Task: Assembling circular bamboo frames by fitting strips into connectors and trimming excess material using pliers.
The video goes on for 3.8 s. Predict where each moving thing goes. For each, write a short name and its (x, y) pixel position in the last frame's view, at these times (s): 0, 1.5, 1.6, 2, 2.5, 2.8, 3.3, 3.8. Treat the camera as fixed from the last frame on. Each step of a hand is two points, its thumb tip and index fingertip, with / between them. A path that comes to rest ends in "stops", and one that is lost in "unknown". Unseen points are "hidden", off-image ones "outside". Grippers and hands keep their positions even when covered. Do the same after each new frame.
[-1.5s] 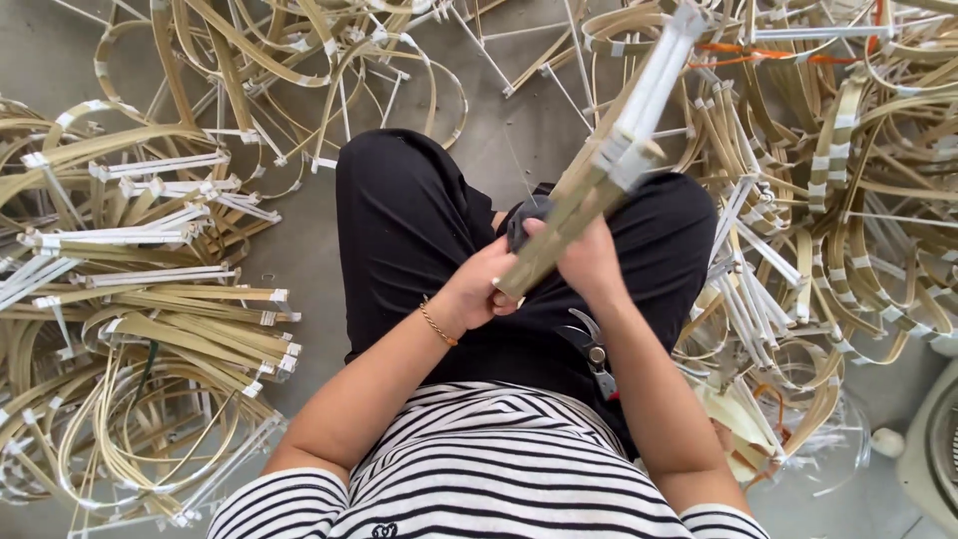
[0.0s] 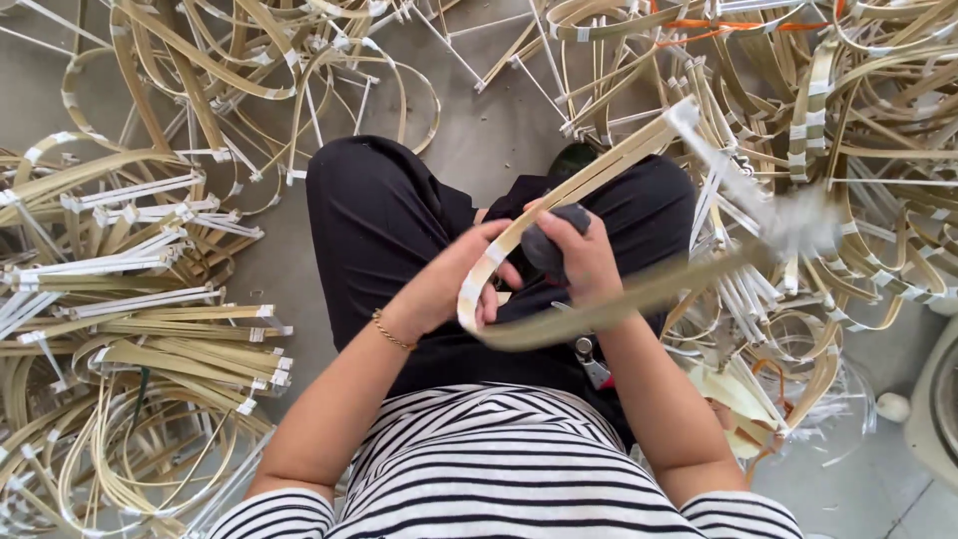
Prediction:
U-shaped bamboo frame with white crossbars: (636, 228) (557, 196) (555, 201) (526, 280) hidden hidden hidden hidden
dark grey work glove with red cuff: (552, 241) (516, 230) (515, 236) (519, 224) (760, 377) (684, 381) hidden hidden
U-shaped bamboo frame with white crossbars: hidden hidden hidden hidden (741, 222) (741, 222) (741, 222) (757, 190)
left hand: (460, 233)/(492, 213) (501, 253)/(512, 241) (500, 252)/(511, 241) (496, 259)/(506, 246) outside (379, 111)/(361, 109) (368, 114)/(351, 117) (379, 102)/(365, 106)
right hand: (549, 215)/(537, 205) (501, 233)/(511, 223) (501, 234)/(511, 225) (508, 228)/(520, 195) (761, 362)/(767, 355) (690, 366)/(690, 367) (729, 244)/(733, 234) (762, 161)/(753, 168)

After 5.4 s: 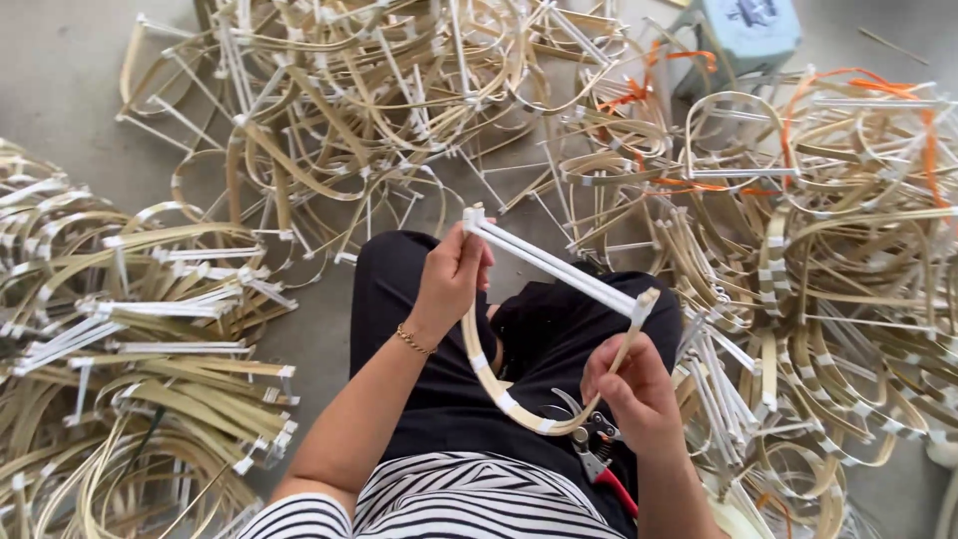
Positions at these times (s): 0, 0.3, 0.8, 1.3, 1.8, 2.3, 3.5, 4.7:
pruning shears with red and grey handles: (594, 449) (594, 449) (594, 449) (642, 421) (645, 388) (639, 389) (610, 373) (592, 460)
U-shaped bamboo frame with white crossbars: (546, 326) (522, 326) (437, 341) (427, 376) (493, 451) (490, 460) (492, 423) (453, 254)
left hand: (481, 236)/(496, 224) (467, 224)/(487, 214) (464, 254)/(470, 256) (478, 292)/(502, 288) (556, 334)/(574, 346) (550, 355)/(570, 360) (550, 355)/(567, 363) (425, 185)/(442, 199)
right hand: (606, 379)/(606, 357) (572, 401)/(565, 365) (655, 462)/(644, 434) (679, 444)/(687, 410) (607, 434)/(615, 421) (607, 471)/(599, 414) (599, 419)/(602, 396) (610, 512)/(619, 441)

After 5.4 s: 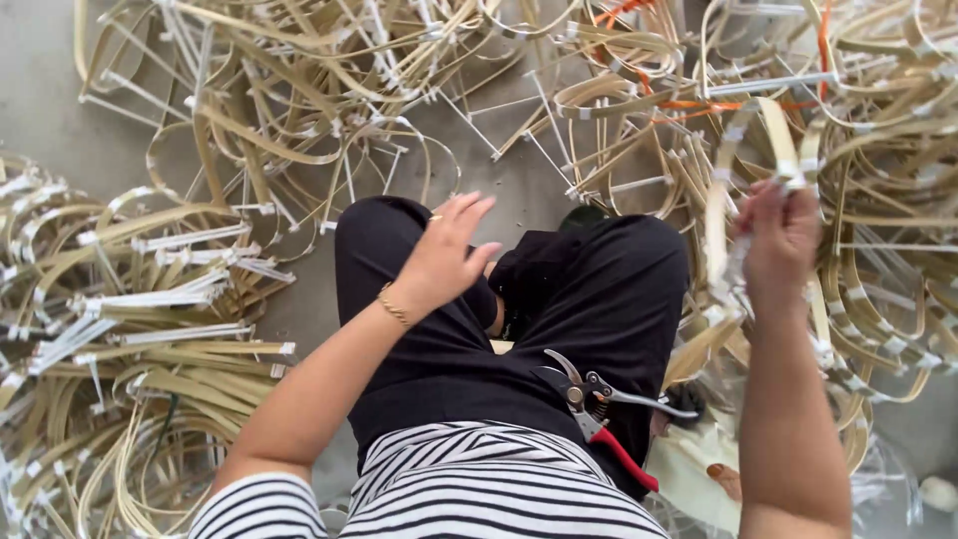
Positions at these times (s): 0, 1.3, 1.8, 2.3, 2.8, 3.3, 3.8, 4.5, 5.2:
U-shaped bamboo frame with white crossbars: (753, 192) (645, 263) (606, 266) hidden hidden hidden hidden hidden hidden
U-shaped bamboo frame with white crossbars: hidden hidden hidden (745, 255) (785, 250) (809, 154) (559, 177) (622, 186) (722, 276)
left hand: (495, 249)/(490, 198) (514, 353)/(522, 303) (508, 332)/(516, 292) unknown
right hand: (766, 186)/(754, 195) (626, 256)/(619, 221) (615, 285)/(605, 257) (755, 277)/(770, 264) (831, 269)/(846, 269) (892, 195)/(897, 215) (635, 311)/(639, 281) (619, 316)/(620, 302) (644, 267)/(636, 245)

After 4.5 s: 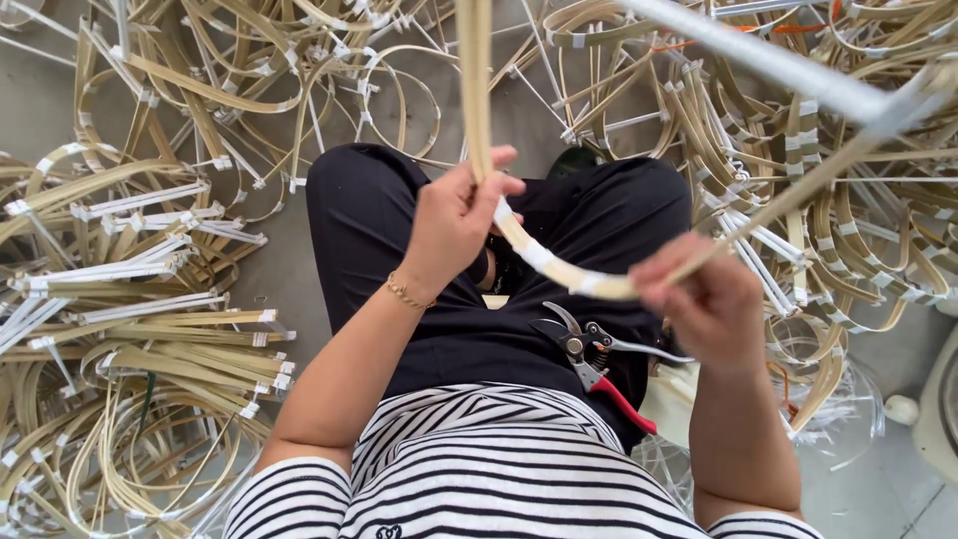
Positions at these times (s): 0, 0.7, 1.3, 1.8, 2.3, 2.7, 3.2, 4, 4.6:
dark grey work glove with red cuff: (685, 355) (685, 355) (685, 355) (634, 346) (786, 323) (644, 238) outside (668, 299) (552, 195)
U-shaped bamboo frame with white crossbars: (659, 150) (763, 261) (579, 231) (555, 198) (627, 210) (624, 179) (578, 159) (606, 175) (469, 84)
single white plastic strip: hidden hidden hidden hidden hidden (646, 317) (853, 436) (539, 359) (740, 329)
left hand: (501, 186)/(513, 160) (549, 272)/(558, 204) (562, 275)/(573, 274) (536, 288)/(550, 258) (574, 269)/(587, 250) (559, 259)/(576, 233) (556, 257)/(578, 230) (619, 274)/(608, 271) (517, 165)/(506, 180)
right hand: (641, 300)/(643, 283) (668, 239)/(661, 213) (665, 370)/(661, 364) (636, 359)/(642, 358) (760, 321)/(756, 312) (639, 246)/(644, 224) outside (640, 303)/(630, 279) (753, 364)/(750, 358)

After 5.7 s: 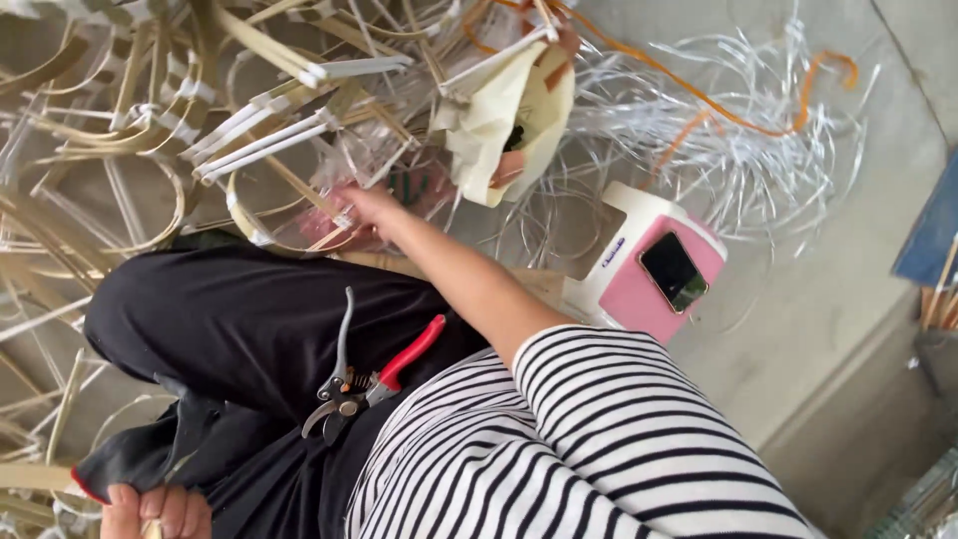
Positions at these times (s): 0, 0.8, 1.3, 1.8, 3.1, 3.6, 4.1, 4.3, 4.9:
dark grey work glove with red cuff: (147, 454) (212, 435) (201, 445) (193, 462) (24, 457) (29, 503) (49, 512) (30, 515) (147, 372)
U-shaped bamboo frame with white crossbars: (52, 487) outside outside outside hidden hidden hidden hidden outside
small bamboo frame with white crossbars: (277, 177) (222, 84) (191, 55) (191, 55) hidden hidden hidden hidden hidden
bundle of white plastic strips: (436, 34) (436, 34) (436, 34) outside hidden (743, 174) (656, 168) stops
left hand: (113, 491)/(137, 506) (156, 489)/(173, 490) (149, 506)/(164, 504) (145, 519)/(162, 525) outside outside outside outside (75, 414)/(74, 411)
right hand: (336, 186)/(340, 196) (292, 84)/(294, 97) (364, 132)/(368, 94) (426, 121)/(393, 81) unknown

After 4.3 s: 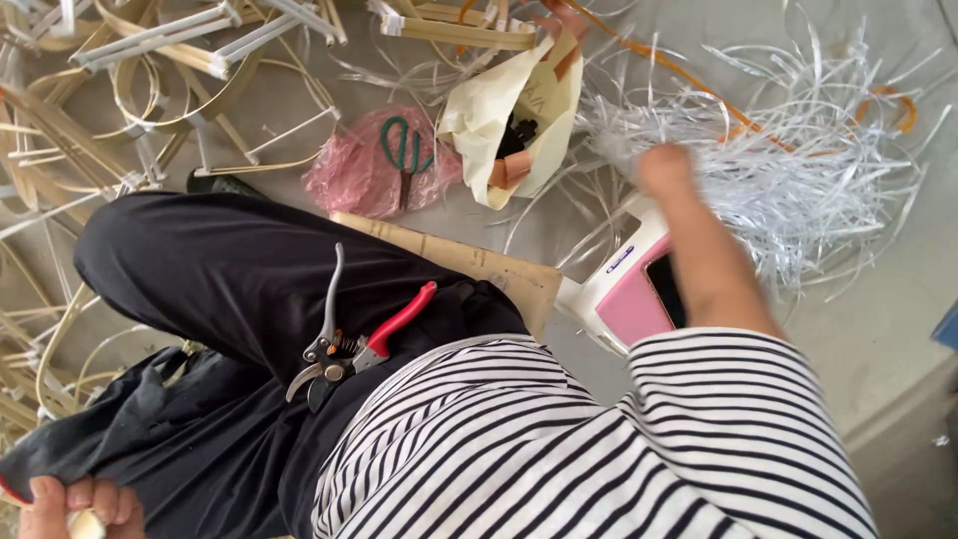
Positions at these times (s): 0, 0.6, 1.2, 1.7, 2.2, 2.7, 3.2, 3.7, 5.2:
dark grey work glove with red cuff: (97, 431) (208, 332) (405, 188) (442, 46) (478, 55) (237, 337) (300, 353) (234, 349) (276, 347)
U-shaped bamboo frame with white crossbars: hidden (14, 406) (153, 380) (177, 311) (154, 348) (207, 288) (238, 263) (177, 300) (82, 322)
left hand: (38, 494)/(61, 512) (146, 373)/(144, 370) (239, 373)/(253, 334) (269, 349)/(273, 324) (291, 342)/(301, 314) (292, 354)/(281, 316) (318, 358)/(307, 326) (311, 379)/(311, 353) (213, 475)/(163, 476)
right hand: (654, 167)/(657, 168) (578, 84)/(566, 67) (423, 165)/(394, 122) outside (507, 65)/(499, 54) (192, 282)/(184, 262) (277, 337)/(259, 315) (216, 332)/(213, 307) (235, 316)/(239, 315)

